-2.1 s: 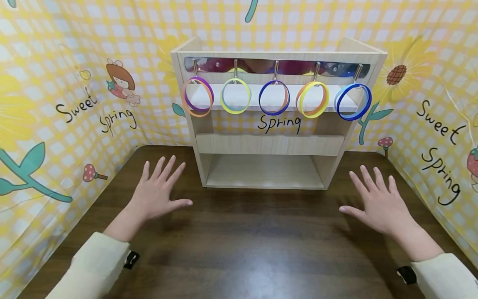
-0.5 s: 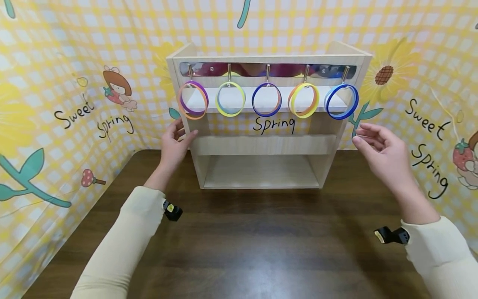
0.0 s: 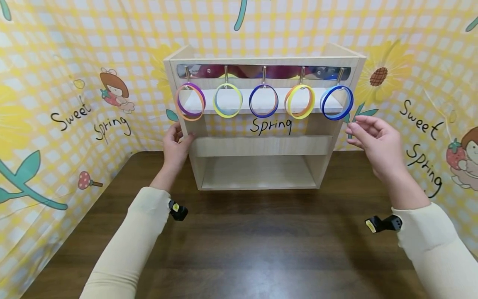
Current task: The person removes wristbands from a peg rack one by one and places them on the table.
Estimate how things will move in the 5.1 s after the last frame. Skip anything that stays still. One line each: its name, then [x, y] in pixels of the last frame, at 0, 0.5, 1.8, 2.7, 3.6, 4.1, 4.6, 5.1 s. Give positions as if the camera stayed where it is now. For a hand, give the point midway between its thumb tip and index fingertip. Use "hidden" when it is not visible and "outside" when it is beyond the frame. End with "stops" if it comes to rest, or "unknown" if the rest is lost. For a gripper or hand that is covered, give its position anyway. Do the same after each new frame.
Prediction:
dark blue wristband: [338, 103] [338, 103] [338, 103] [343, 93] [266, 160] [241, 184] [225, 194] [215, 201]
right hand: [341, 123] [337, 115] [336, 112] [340, 103] [269, 164] [243, 185] [227, 194] [215, 198]

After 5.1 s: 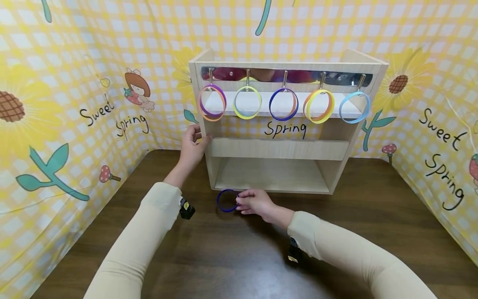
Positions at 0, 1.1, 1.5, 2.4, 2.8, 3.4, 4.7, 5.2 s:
right hand: [229, 198] [226, 201] [226, 201] [228, 199] [241, 187] [273, 166] [351, 125] [354, 116]

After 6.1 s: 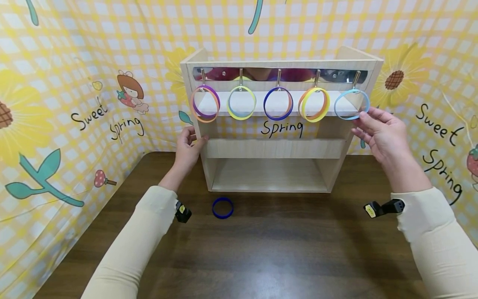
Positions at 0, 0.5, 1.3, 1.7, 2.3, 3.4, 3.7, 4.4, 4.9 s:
light blue wristband: [352, 105] [356, 102] [322, 125] [295, 147] [267, 176] [248, 201] [246, 203] stops
right hand: [350, 112] [359, 105] [328, 123] [299, 144] [270, 172] [250, 196] [248, 199] stops

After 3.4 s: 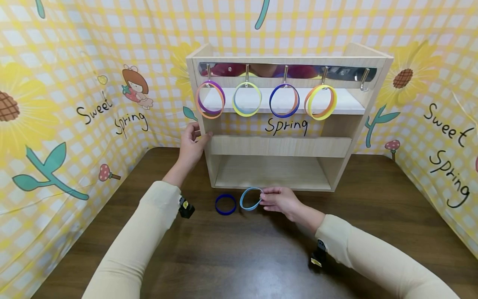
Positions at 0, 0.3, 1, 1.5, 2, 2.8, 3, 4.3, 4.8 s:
right hand: [253, 194] [251, 196] [250, 198] [249, 198] [249, 199] [255, 190] [261, 183] [309, 130] [318, 117]

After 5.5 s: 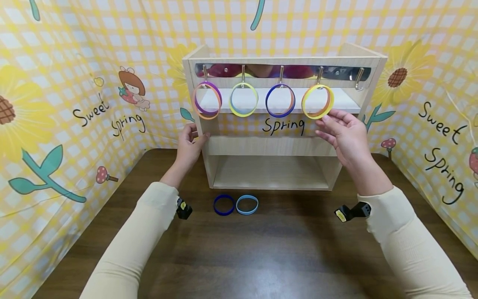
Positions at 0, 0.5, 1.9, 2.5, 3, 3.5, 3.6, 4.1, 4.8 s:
yellow wristband: [317, 102] [317, 101] [320, 105] [299, 147] [288, 169] [282, 184] [281, 186] [277, 198] [274, 204]
right hand: [314, 114] [314, 111] [322, 111] [301, 147] [291, 169] [285, 182] [284, 185] [280, 195] [276, 200]

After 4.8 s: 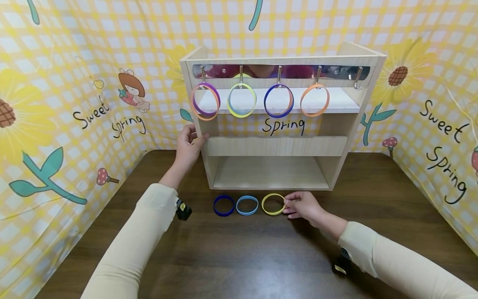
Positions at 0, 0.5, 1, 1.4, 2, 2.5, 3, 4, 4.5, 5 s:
right hand: [276, 200] [276, 201] [276, 202] [277, 198] [286, 172] [300, 143] [311, 120] [309, 110] [310, 109] [318, 103]

